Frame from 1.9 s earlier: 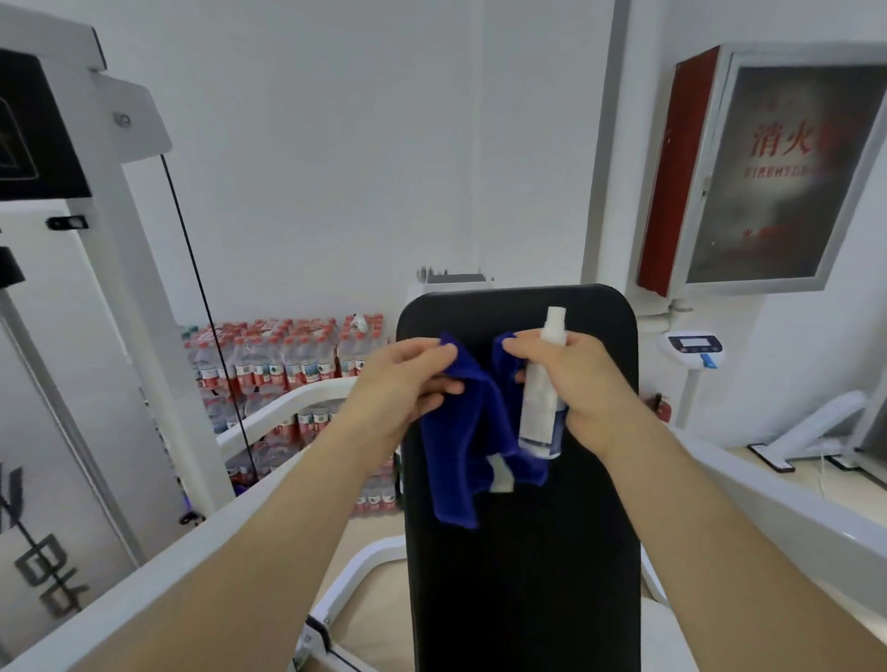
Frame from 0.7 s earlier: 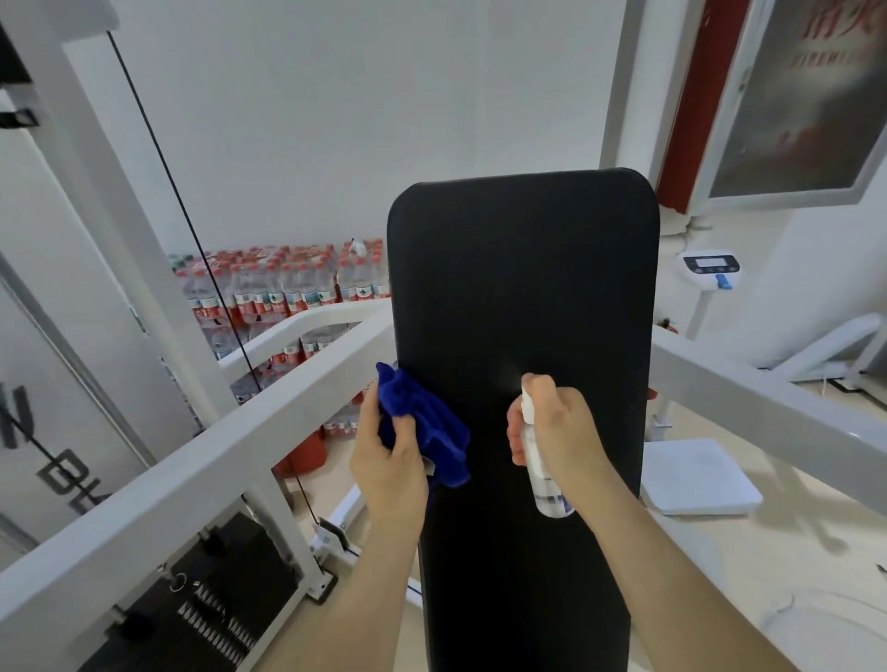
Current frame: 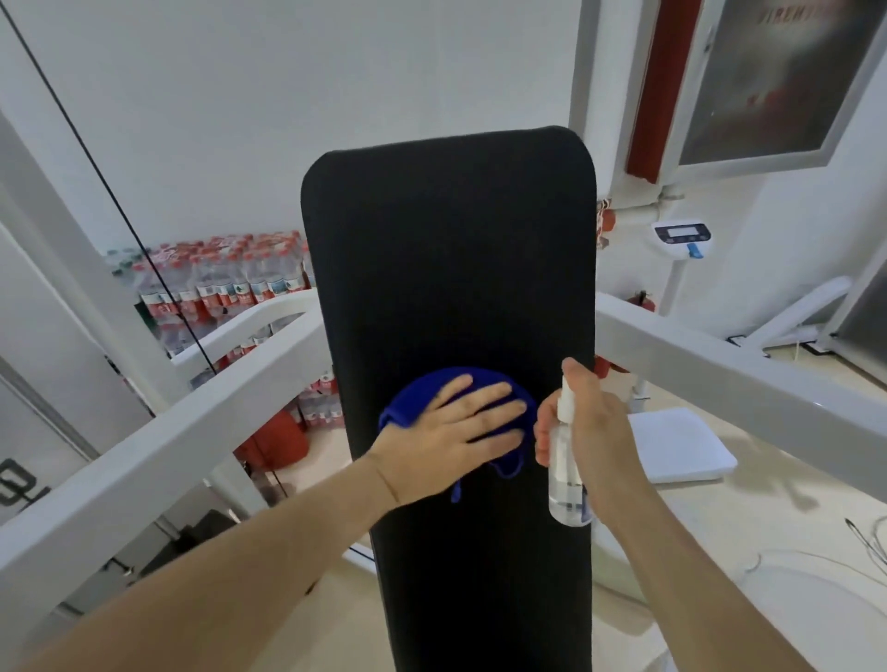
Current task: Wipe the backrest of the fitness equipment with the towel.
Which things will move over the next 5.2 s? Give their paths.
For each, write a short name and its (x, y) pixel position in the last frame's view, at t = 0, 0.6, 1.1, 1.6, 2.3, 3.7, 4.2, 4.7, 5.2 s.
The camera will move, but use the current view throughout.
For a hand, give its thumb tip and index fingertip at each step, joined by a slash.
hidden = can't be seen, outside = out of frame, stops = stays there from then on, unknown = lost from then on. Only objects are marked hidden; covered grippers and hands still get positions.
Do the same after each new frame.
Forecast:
blue towel: (460, 416) (495, 378) (545, 319) (501, 358) (431, 370) (351, 498) (407, 586) (435, 474) (434, 455)
small clear spray bottle: (567, 457) (635, 460) (673, 507) (689, 602) (610, 579) (512, 613) (496, 636) (538, 601) (594, 631)
left hand: (463, 446)/(506, 427) (512, 407)/(547, 383) (579, 340)/(610, 310) (500, 384)/(559, 367) (436, 377)/(486, 358) (358, 505)/(329, 454) (406, 599)/(415, 563) (444, 485)/(457, 453) (449, 458)/(451, 424)
right hand: (562, 358)/(544, 423) (636, 363)/(613, 414) (682, 400)/(653, 465) (669, 491)/(667, 566) (590, 471)/(588, 547) (474, 511)/(479, 584) (470, 549)/(468, 610) (515, 518)/(510, 578) (586, 559)/(576, 612)

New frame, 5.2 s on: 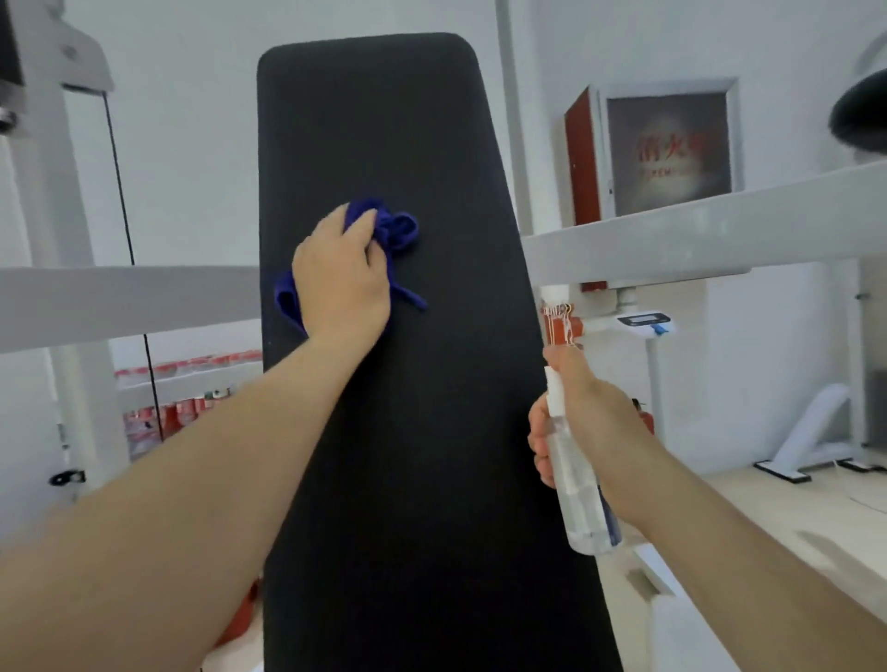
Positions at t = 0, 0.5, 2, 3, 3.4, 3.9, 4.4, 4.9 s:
blue towel: (353, 260) (418, 268) (354, 502) outside (494, 580) outside outside outside
small clear spray bottle: (578, 471) (609, 539) outside outside outside outside outside outside
left hand: (367, 244)/(371, 223) (438, 266)/(443, 239) (369, 508)/(391, 466) outside (518, 589)/(541, 542) outside outside outside
right hand: (540, 354)/(541, 429) (580, 418)/(577, 490) (516, 584)/outside outside outside outside outside outside

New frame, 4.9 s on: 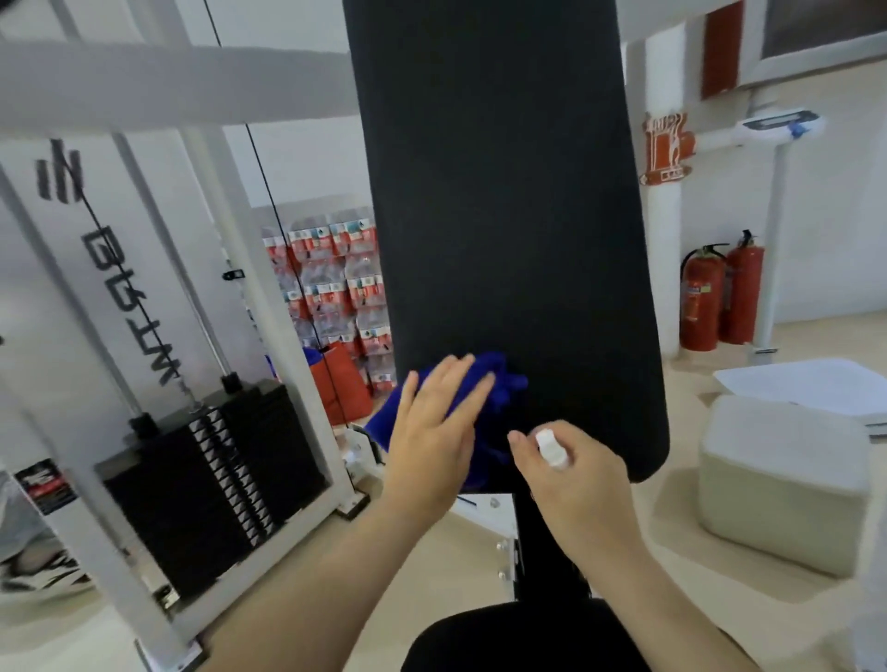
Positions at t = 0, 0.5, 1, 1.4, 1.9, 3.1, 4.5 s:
blue towel: (455, 413) (456, 429) (466, 321) (462, 316) (473, 417) (394, 527) (387, 427)
small clear spray bottle: (559, 464) (515, 416) (569, 356) (583, 355) (570, 314) (498, 569) (562, 557)
left hand: (462, 418)/(484, 371) (463, 377)/(470, 353) (401, 233)/(395, 202) (374, 268)/(375, 252) (368, 349)/(373, 348) (352, 492)/(392, 488) (396, 417)/(365, 393)
right hand: (513, 432)/(522, 455) (486, 400)/(491, 417) (541, 307)/(543, 301) (562, 302)/(553, 303) (545, 305)/(560, 306) (453, 469)/(457, 538) (534, 454)/(523, 519)

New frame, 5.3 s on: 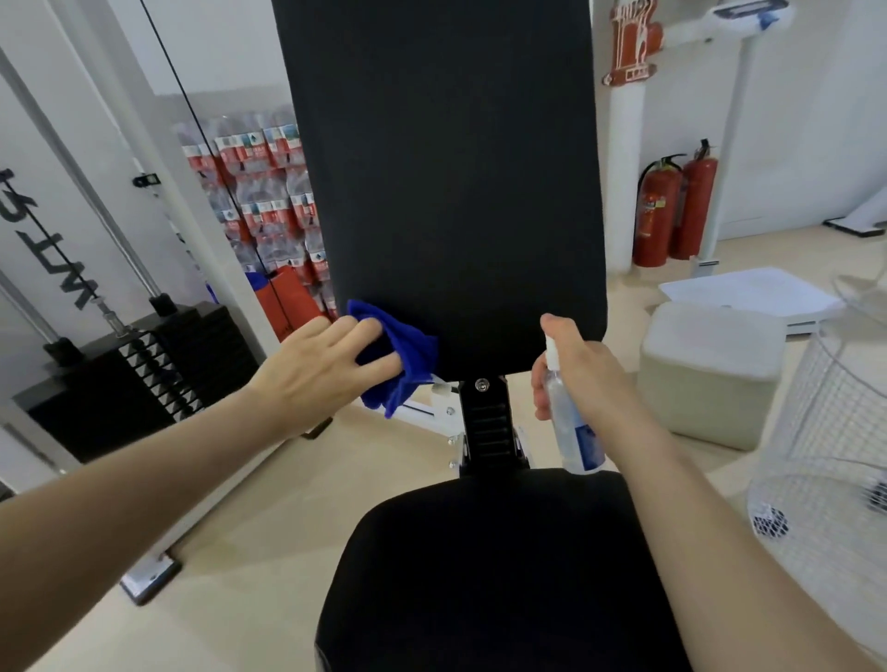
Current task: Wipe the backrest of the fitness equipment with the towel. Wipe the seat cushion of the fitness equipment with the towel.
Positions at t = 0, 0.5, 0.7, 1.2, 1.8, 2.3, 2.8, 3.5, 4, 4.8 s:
blue towel: (392, 355) (485, 366) (532, 346) (585, 304) (539, 322) (493, 429) (616, 547) (391, 506) (307, 536) (636, 554)
small clear spray bottle: (572, 413) (618, 402) (643, 412) (678, 421) (712, 467) (801, 543) (822, 536) (656, 485) (535, 499) (712, 448)
left hand: (340, 386)/(388, 352) (480, 359)/(492, 350) (522, 351)/(532, 310) (596, 334)/(616, 285) (512, 319)/(542, 271) (501, 415)/(509, 421) (697, 622)/(732, 583) (399, 491)/(394, 514) (280, 484)/(316, 490) (767, 616)/(750, 574)
right hand: (542, 318)/(537, 386) (615, 305)/(589, 367) (634, 317)/(612, 371) (678, 315)/(646, 375) (634, 365)/(652, 441) (673, 449)/(729, 527) (702, 427)/(748, 517) (551, 400)/(595, 481) (416, 466)/(487, 514) (595, 365)/(650, 438)

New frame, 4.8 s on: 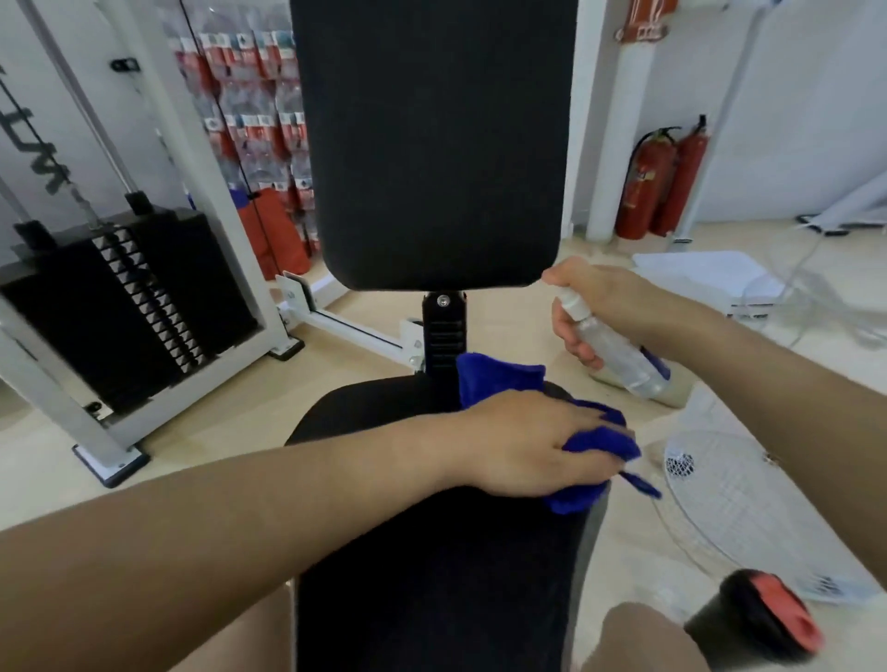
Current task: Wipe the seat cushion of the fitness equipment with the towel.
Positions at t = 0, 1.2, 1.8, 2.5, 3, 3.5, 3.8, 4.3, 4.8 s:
blue towel: (541, 423) (419, 444) (385, 657) (294, 621) (327, 474) (329, 407) (296, 504) outside (423, 629)
small clear spray bottle: (614, 346) (815, 577) hidden outside (419, 465) (393, 417) (413, 481) outside outside
left hand: (622, 459)/(623, 442) (478, 467)/(482, 399) outside/(470, 596) (290, 592)/(318, 569) (360, 507)/(325, 453) (308, 419)/(324, 389) (309, 556)/(292, 455) outside/(378, 608) (589, 651)/(581, 522)
right hand: (535, 274)/(568, 336) (681, 447)/(746, 547) (655, 641)/outside (451, 528)/outside (362, 353)/(352, 450) (365, 330)/(338, 395) (354, 360)/(344, 465) (476, 617)/outside (629, 489)/(670, 601)

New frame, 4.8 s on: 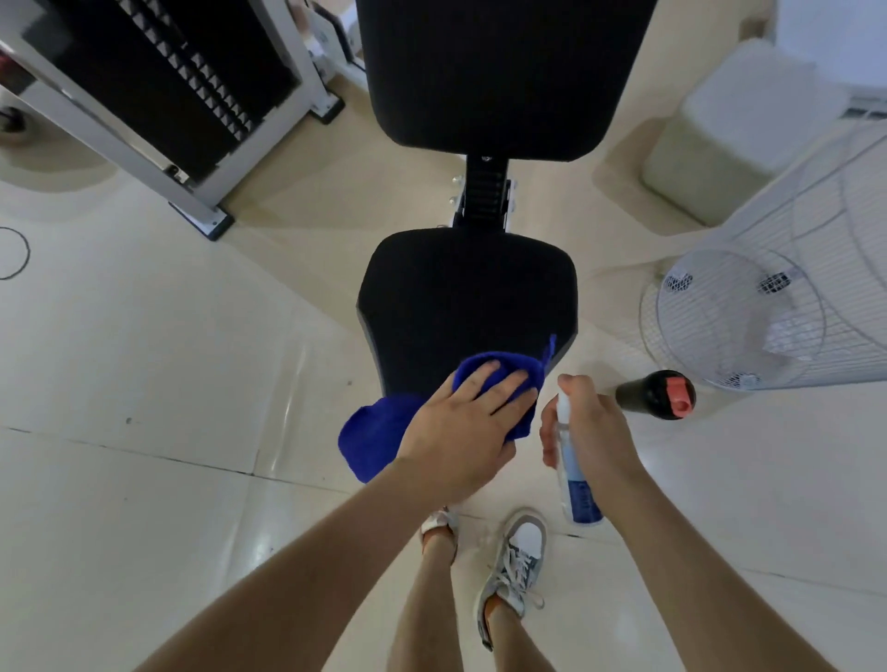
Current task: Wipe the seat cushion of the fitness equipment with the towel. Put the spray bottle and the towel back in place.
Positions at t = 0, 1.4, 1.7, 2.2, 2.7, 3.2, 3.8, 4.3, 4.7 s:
blue towel: (443, 413) (481, 294) (493, 331) (700, 427) hidden hidden hidden hidden hidden
small clear spray bottle: (575, 464) (542, 368) (632, 372) outside hidden hidden hidden hidden hidden
left hand: (515, 433)/(533, 379) (535, 328)/(573, 273) (570, 404)/(540, 401) (748, 284)/(788, 328) unknown
right hand: (559, 377)/(548, 432) (532, 285)/(508, 336) (649, 295)/(618, 334) (763, 363)/(739, 318) unknown

